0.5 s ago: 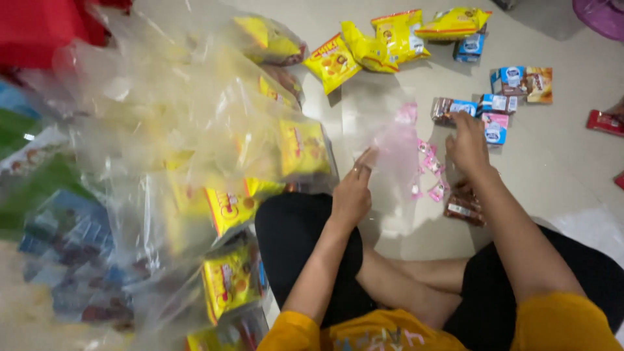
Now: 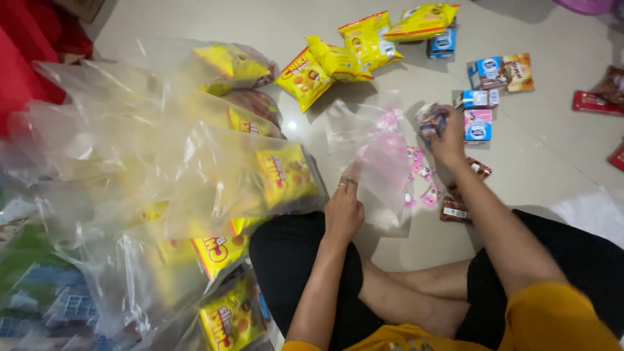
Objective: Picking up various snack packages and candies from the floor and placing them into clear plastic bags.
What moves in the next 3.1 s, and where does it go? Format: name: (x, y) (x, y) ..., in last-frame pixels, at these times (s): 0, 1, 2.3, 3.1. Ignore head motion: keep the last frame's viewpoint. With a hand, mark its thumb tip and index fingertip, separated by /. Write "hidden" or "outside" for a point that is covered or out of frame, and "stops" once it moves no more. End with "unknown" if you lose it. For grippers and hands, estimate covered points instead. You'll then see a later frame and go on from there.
clear plastic bag: (371, 161) (368, 188) (370, 212) (353, 191)
small blue and brown milk carton: (432, 122) (370, 208) (374, 220) hidden
brown snack packet: (472, 173) (472, 173) (442, 174) (364, 207)
left hand: (356, 203)/(356, 180) (356, 236)/(366, 199) (359, 228)/(366, 189) (351, 219)/(356, 180)
right hand: (428, 134)/(439, 109) (387, 214)/(376, 199) (452, 191)/(466, 177) (376, 209)/(368, 200)

